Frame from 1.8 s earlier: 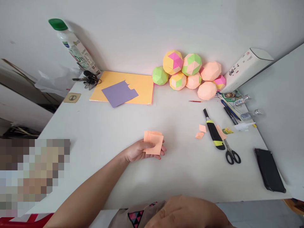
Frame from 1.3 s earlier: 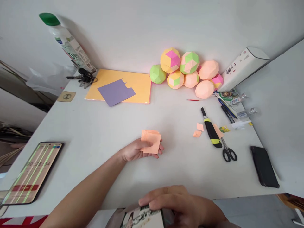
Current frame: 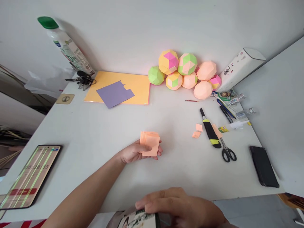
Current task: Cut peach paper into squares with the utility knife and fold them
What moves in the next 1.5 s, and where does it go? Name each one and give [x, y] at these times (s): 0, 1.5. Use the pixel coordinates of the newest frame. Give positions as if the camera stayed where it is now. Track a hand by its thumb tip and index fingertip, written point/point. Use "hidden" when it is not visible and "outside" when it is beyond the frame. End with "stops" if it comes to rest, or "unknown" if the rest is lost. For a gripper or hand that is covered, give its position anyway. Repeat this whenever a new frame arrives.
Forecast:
stack of peach paper squares: [150, 143] [148, 158]
white and green milk carton: [140, 220] [150, 201]
left hand: [151, 150]/[161, 142] [140, 178]/[157, 169]
right hand: outside/[144, 208] [161, 214]/[160, 181]

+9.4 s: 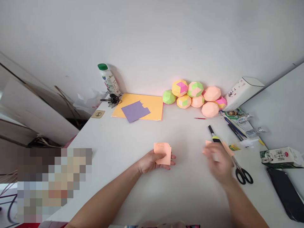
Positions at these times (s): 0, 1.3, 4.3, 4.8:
peach paper square: hidden [179, 142] [178, 132] [178, 132]
right hand: [206, 153]/[203, 154] [180, 140]/[179, 138] unknown

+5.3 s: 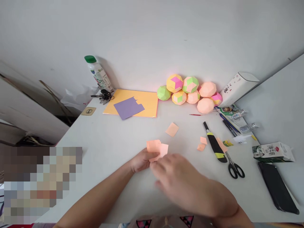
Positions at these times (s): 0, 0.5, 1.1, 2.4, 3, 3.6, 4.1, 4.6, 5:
peach paper square: hidden [168, 149] [173, 136] [173, 136] [173, 136] [173, 136] hidden hidden hidden
peach paper square: hidden hidden hidden hidden hidden [164, 149] [173, 139] stops
right hand: [158, 180]/[155, 177] [172, 143]/[170, 139] [162, 153]/[169, 156] [166, 151]/[168, 153] [166, 151]/[170, 154] [166, 148]/[170, 152] [178, 137]/[178, 139] [176, 141]/[174, 142] [164, 150]/[167, 147]

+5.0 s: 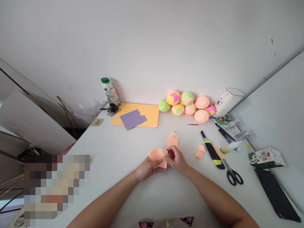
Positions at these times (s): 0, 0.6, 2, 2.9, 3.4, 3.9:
peach paper square: [164, 158] [173, 146] stops
left hand: [163, 159]/[169, 156] [162, 158]/[166, 158] [165, 161]/[170, 160] [166, 163]/[169, 165] [165, 161]/[170, 159] [165, 161]/[172, 158]
right hand: [165, 157]/[168, 154] [177, 145]/[178, 141] [166, 158]/[168, 161] [164, 159]/[169, 162] [167, 155]/[169, 160] [167, 157]/[167, 153]

